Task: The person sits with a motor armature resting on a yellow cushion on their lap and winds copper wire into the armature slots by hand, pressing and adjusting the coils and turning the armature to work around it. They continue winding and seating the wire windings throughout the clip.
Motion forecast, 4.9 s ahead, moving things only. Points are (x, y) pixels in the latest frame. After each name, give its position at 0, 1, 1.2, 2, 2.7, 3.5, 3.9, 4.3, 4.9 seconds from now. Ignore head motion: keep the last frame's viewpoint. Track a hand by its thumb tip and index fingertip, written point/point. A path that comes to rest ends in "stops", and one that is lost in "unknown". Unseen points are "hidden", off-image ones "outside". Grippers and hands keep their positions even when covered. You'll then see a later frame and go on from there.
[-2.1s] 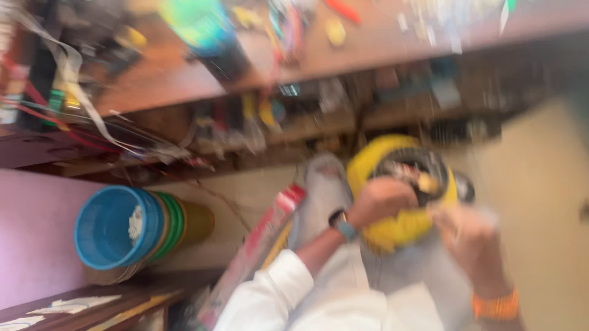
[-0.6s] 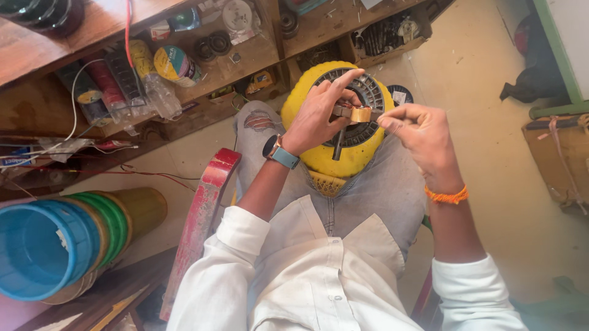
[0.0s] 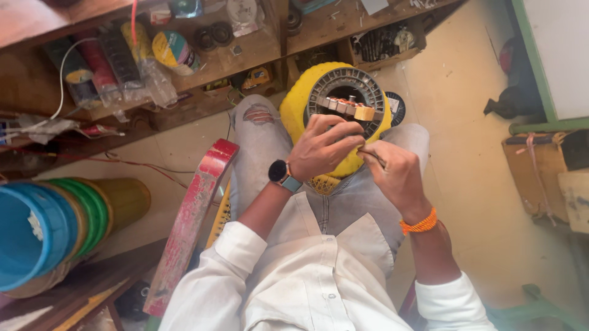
motor armature with shaft and tan tape: (343, 109) (350, 105) (352, 109) (352, 108) (350, 105) (357, 111) (357, 113) (359, 112) (352, 108)
thin copper winding wire: (362, 150) (379, 91) (386, 96) (349, 139) (369, 110) (389, 92) (384, 115) (364, 138) (375, 138)
left hand: (352, 148)/(358, 140) (356, 116)/(345, 115) (362, 125)/(367, 90) (353, 121)/(369, 91) (362, 124)/(361, 123) (369, 124)/(379, 82) (358, 123)/(378, 87) (356, 122)/(370, 98) (364, 138)/(362, 126)
right hand: (360, 154)/(363, 149) (380, 87)/(382, 84) (391, 95)/(394, 92) (351, 140)/(353, 135) (378, 111)/(378, 108) (392, 92)/(393, 90) (387, 118)/(386, 116) (365, 140)/(367, 135) (377, 139)/(378, 132)

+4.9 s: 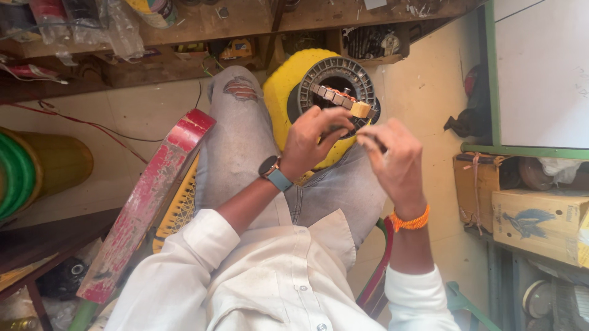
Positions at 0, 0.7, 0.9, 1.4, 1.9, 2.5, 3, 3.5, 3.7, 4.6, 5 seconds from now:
thin copper winding wire: (358, 135) (367, 84) (364, 94) (362, 113) (331, 137) (373, 142) (369, 78) (368, 82) (379, 90) (335, 141) (357, 102)
left hand: (347, 133)/(347, 120) (337, 110)/(318, 99) (346, 120)/(345, 103) (341, 117)/(364, 63) (332, 113)/(348, 97) (349, 135)/(348, 130) (340, 115)/(337, 112) (345, 116)/(352, 95) (343, 114)/(369, 62) (335, 136)/(351, 122) (345, 115)/(323, 81)
right hand: (359, 136)/(362, 130) (370, 84)/(370, 81) (370, 94)/(370, 92) (367, 116)/(366, 113) (334, 141)/(336, 136) (375, 141)/(377, 136) (370, 77)/(376, 73) (371, 78)/(374, 76) (383, 90)/(384, 89) (335, 144)/(341, 142) (360, 102)/(366, 101)

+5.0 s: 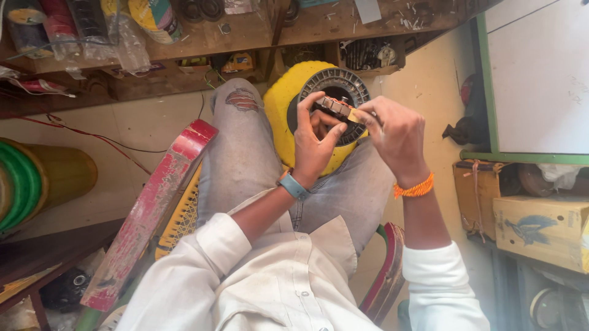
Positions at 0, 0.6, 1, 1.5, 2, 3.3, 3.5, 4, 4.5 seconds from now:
thin copper winding wire: (354, 112) (358, 94) (373, 107) (357, 133) (342, 155) (376, 109) (377, 121) (339, 140) (361, 119)
left hand: (343, 125)/(321, 93) (342, 121)/(325, 92) (338, 123)/(368, 83) (342, 127)/(364, 97) (343, 150)/(353, 138) (353, 127)/(369, 71) (348, 124)/(370, 66) (338, 130)/(352, 120) (345, 130)/(329, 105)
right hand: (358, 113)/(364, 112) (361, 94)/(366, 93) (378, 107)/(378, 110) (360, 134)/(362, 134) (339, 158)/(346, 155) (379, 110)/(379, 109) (380, 124)/(379, 121) (341, 144)/(346, 140) (363, 122)/(367, 118)

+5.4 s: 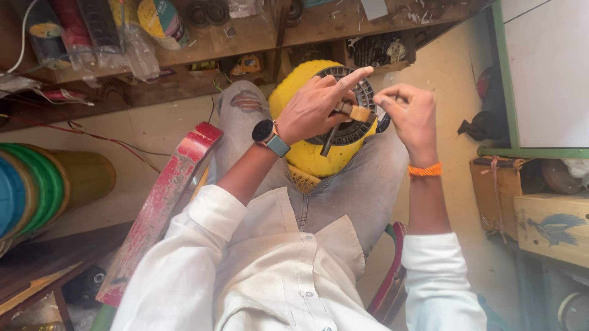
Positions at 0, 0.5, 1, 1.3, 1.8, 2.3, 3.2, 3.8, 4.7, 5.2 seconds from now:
thin copper winding wire: (374, 98) (366, 128) (364, 126) (361, 126) (357, 127) (360, 128) (356, 129) (350, 152) (367, 87) (378, 108)
left hand: (349, 120)/(369, 65) (350, 121)/(366, 88) (358, 132)/(376, 96) (354, 127)/(363, 105) (345, 121)/(369, 111) (353, 131)/(373, 96) (351, 128)/(358, 106) (344, 154)/(348, 144) (346, 112)/(338, 109) (352, 117)/(376, 62)
right hand: (378, 101)/(379, 98) (367, 128)/(371, 129) (366, 126)/(370, 128) (365, 128)/(367, 127) (359, 127)/(365, 128) (360, 128)/(366, 130) (357, 133)/(360, 129) (352, 155)/(354, 150) (367, 82)/(368, 80) (380, 109)/(380, 108)

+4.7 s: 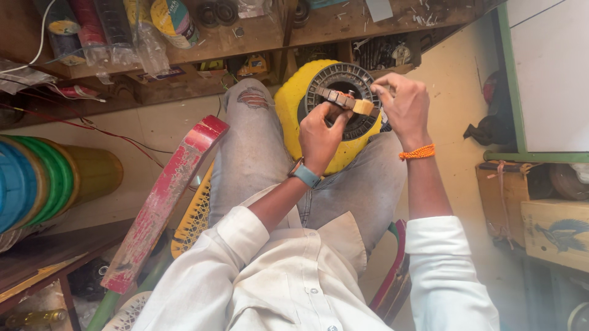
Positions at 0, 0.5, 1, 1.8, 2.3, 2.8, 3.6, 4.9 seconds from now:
thin copper winding wire: (372, 86) (382, 108) (357, 127) (369, 117) (367, 85) (378, 100) (350, 139) (390, 99)
left hand: (351, 111)/(342, 108) (356, 116)/(380, 61) (357, 122)/(376, 103) (353, 126)/(338, 97) (349, 104)/(328, 92) (354, 115)/(373, 46) (345, 131)/(356, 121) (357, 116)/(385, 61)
right hand: (371, 82)/(373, 80) (385, 109)/(385, 107) (362, 129)/(365, 128) (372, 120)/(376, 119) (369, 81)/(370, 79) (380, 100)/(380, 100) (350, 143)/(354, 140) (391, 95)/(392, 94)

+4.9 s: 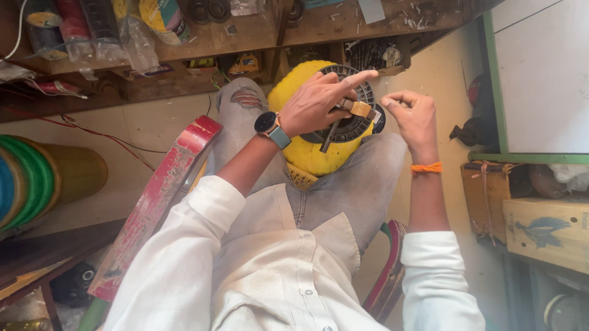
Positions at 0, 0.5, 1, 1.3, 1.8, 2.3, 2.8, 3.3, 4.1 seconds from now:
thin copper winding wire: (382, 100) (381, 119) (389, 115) (399, 103) (365, 138) (354, 135) (348, 132) (349, 136) (340, 151)
left hand: (350, 117)/(378, 63) (350, 119)/(370, 65) (349, 119)/(371, 68) (350, 120)/(373, 70) (348, 122)/(372, 77) (347, 118)/(371, 78) (351, 126)/(376, 100) (352, 127)/(365, 111) (336, 146)/(345, 138)
right hand: (382, 97)/(384, 96) (386, 118)/(385, 121) (393, 114)/(391, 118) (404, 102)/(401, 104) (366, 139)/(367, 142) (356, 136)/(358, 133) (349, 134)/(354, 135) (350, 140)/(353, 134) (342, 159)/(342, 151)

